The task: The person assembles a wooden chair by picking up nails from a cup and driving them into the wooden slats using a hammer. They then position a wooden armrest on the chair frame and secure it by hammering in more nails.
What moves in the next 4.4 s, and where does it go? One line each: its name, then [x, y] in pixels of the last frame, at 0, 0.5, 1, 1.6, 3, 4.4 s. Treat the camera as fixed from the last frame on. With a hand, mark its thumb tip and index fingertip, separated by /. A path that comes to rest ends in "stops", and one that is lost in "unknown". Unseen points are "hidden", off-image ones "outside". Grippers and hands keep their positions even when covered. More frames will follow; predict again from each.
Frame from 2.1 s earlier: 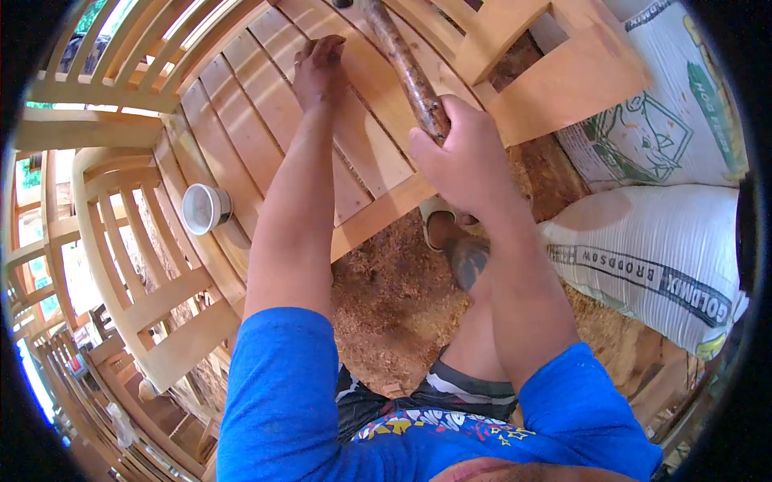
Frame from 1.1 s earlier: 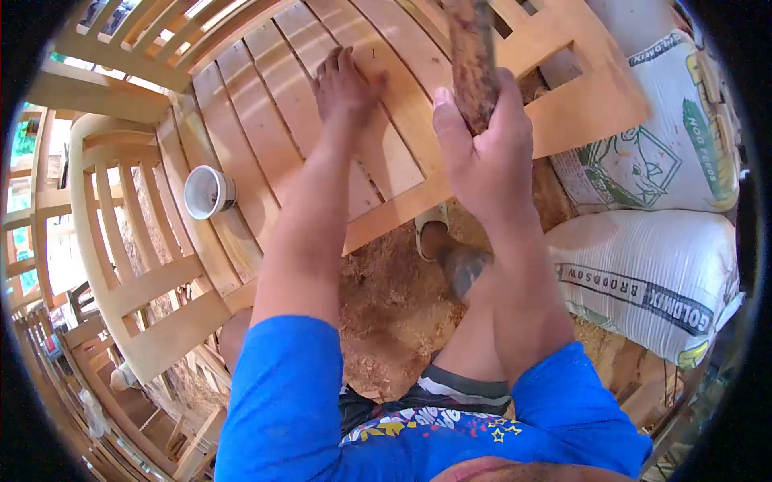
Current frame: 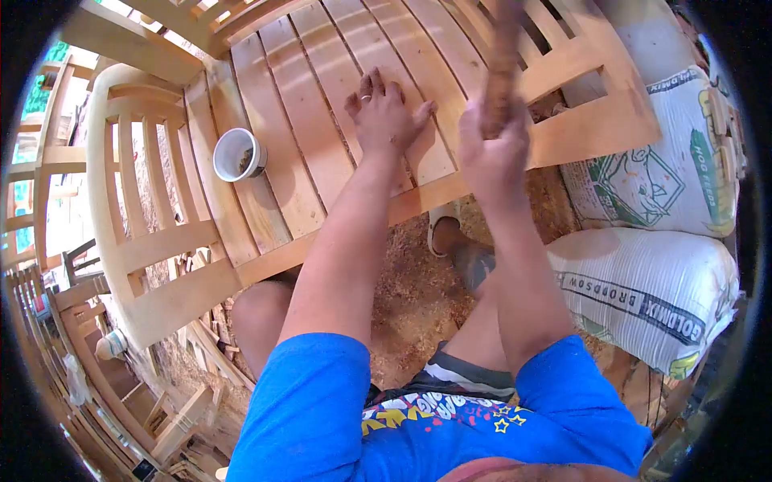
claw hammer with wooden handle: [504, 58] [471, 73] [453, 71] [491, 52] [489, 56] [470, 61]
left hand: [430, 106]/[394, 94] [430, 106]/[391, 85] [431, 106]/[396, 96] [444, 85]/[423, 62] [441, 105]/[426, 87] [237, 153]/[238, 150]
right hand: [468, 105]/[480, 100] [461, 122]/[477, 115] [463, 132]/[476, 124] [481, 109]/[493, 116] [487, 113]/[498, 116] [474, 122]/[490, 107]

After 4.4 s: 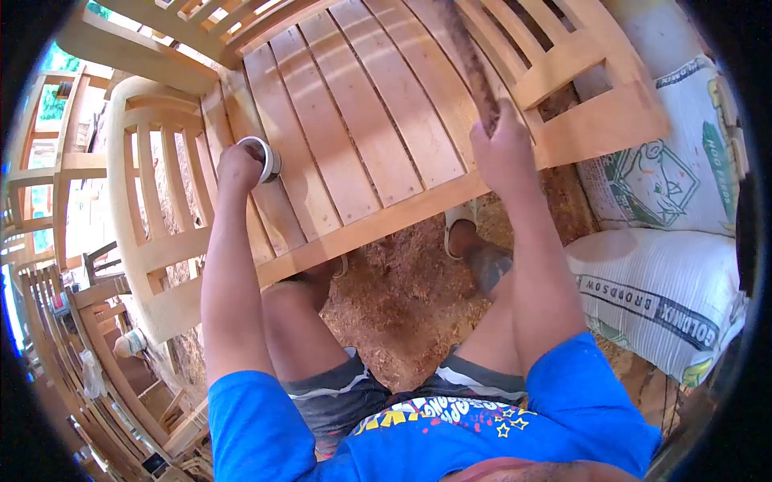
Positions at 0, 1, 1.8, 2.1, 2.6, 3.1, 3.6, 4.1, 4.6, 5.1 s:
claw hammer with wooden handle: [470, 63] [456, 63] [435, 76] [451, 72] [466, 65] [488, 65] [493, 68] [540, 64] [532, 80] [501, 76]
single metal nail: hidden hidden hidden hidden hidden [410, 162] [415, 159] [435, 61] [455, 41] [453, 42]
left hand: [253, 160]/[254, 156] [254, 158]/[252, 154] [250, 170]/[240, 161] [261, 160]/[250, 161] [255, 143]/[245, 146] [404, 162]/[403, 151] [411, 162]/[408, 147] [433, 59]/[433, 55] [457, 41]/[452, 34] [457, 43]/[452, 38]
right hand: [478, 124]/[494, 107] [460, 125]/[477, 113] [442, 135]/[456, 134] [455, 130]/[466, 131] [469, 124]/[478, 119] [482, 123]/[488, 123] [489, 125]/[495, 130] [537, 116]/[543, 118] [527, 121]/[535, 126] [511, 123]/[525, 122]

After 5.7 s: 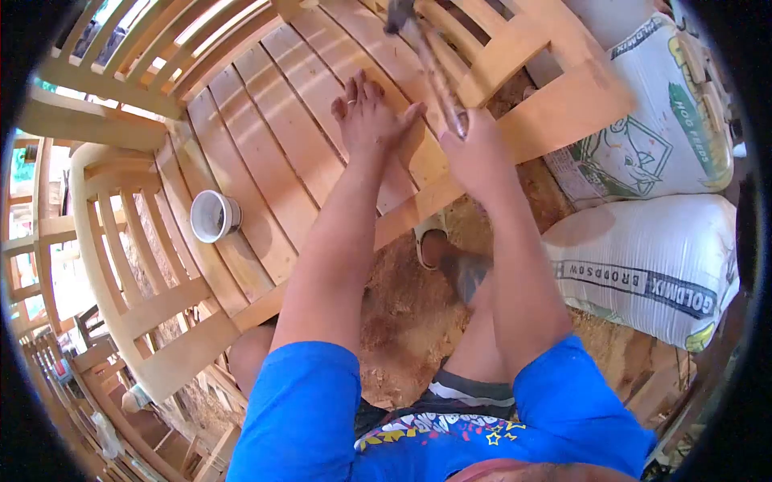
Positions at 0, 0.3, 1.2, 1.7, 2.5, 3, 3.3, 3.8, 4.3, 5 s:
claw hammer with wooden handle: [434, 75] [466, 63] [561, 50] [498, 53] [441, 78] [426, 89] [423, 85] [401, 105] [405, 183] [408, 184]
white plastic cup of nails: [215, 216] [215, 216] [215, 216] [215, 216] [215, 216] [215, 216] [215, 216] [215, 216] [214, 217] [389, 379]
left hand: [417, 107]/[372, 85] [418, 108]/[371, 85] [420, 106]/[372, 88] [417, 108]/[371, 83] [418, 109]/[372, 82] [421, 107]/[382, 73] [418, 94]/[397, 54] [334, 294]/[325, 277] [207, 227]/[203, 217] [383, 382]/[377, 368]
right hand: [449, 126]/[466, 119] [448, 113]/[468, 106] [482, 83]/[510, 79] [444, 101]/[468, 83] [443, 135]/[459, 126] [446, 147]/[457, 140] [450, 145]/[460, 140] [424, 171]/[434, 144] [425, 296]/[432, 274] [382, 387]/[372, 382]

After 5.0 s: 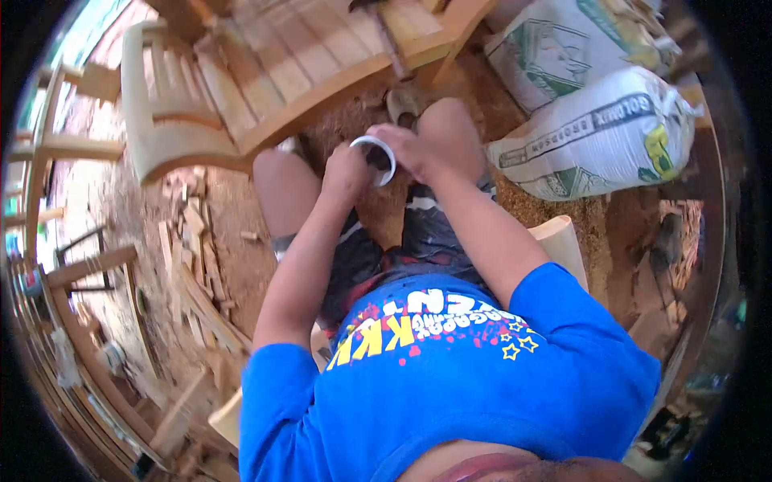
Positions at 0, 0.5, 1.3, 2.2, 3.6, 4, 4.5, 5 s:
left hand: [369, 169]/[364, 157] [384, 156]/[374, 151] [379, 156]/[373, 144] [365, 159]/[365, 148] [374, 155]/[384, 153] [371, 162]/[379, 156] [342, 150]/[343, 155] [372, 165]/[369, 170]
right hand: [370, 133]/[360, 143] [372, 125]/[368, 138] [363, 126]/[363, 140] [376, 146]/[373, 148] [387, 130]/[374, 141] [386, 133]/[370, 146] [384, 134]/[369, 147] [379, 143]/[375, 141]

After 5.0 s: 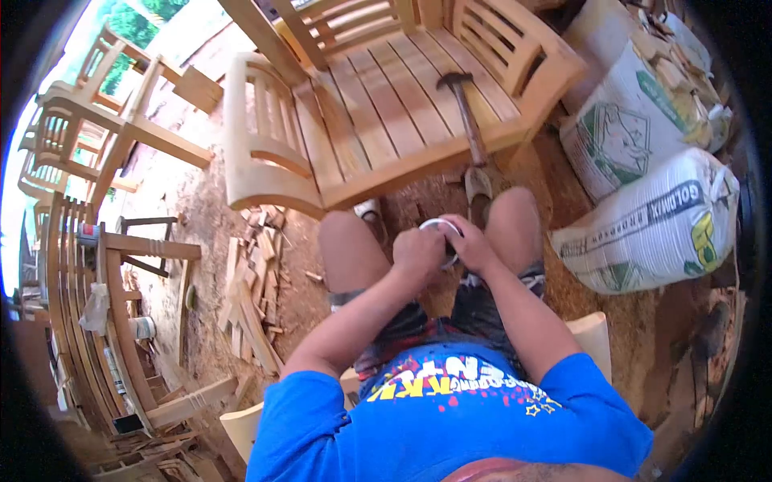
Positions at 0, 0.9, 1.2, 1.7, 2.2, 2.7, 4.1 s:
white plastic cup of nails: [443, 241] [441, 224] [446, 234] [439, 236] [445, 241] [441, 238] [449, 231]
left hand: [435, 244]/[431, 247] [451, 228]/[437, 232] [445, 228]/[439, 225] [396, 221]/[400, 233] [398, 226]/[405, 241] [413, 217]/[418, 233] [387, 216]/[401, 208]
right hand: [443, 225]/[440, 222] [445, 221]/[443, 213] [452, 220]/[441, 219] [445, 217]/[438, 222] [453, 220]/[443, 231] [450, 217]/[440, 230] [461, 212]/[446, 216]

